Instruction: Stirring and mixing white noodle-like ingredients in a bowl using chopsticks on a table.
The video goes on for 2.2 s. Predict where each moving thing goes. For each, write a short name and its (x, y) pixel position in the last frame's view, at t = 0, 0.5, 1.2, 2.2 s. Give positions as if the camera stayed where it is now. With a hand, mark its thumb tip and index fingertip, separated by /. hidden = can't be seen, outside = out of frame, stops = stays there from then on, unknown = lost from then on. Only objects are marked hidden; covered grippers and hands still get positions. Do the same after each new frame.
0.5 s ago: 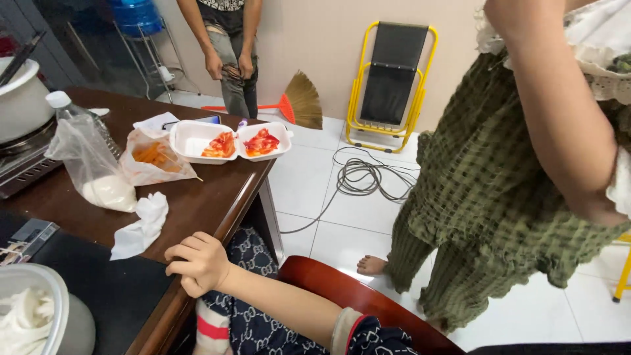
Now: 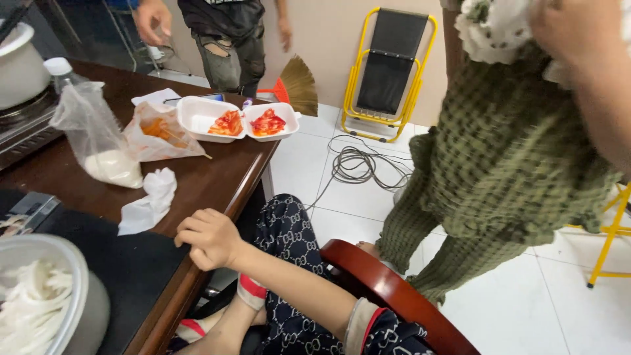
right hand: (194, 245)/(184, 247) (194, 244)/(183, 248) (187, 250)/(178, 255) (175, 252)/(155, 247)

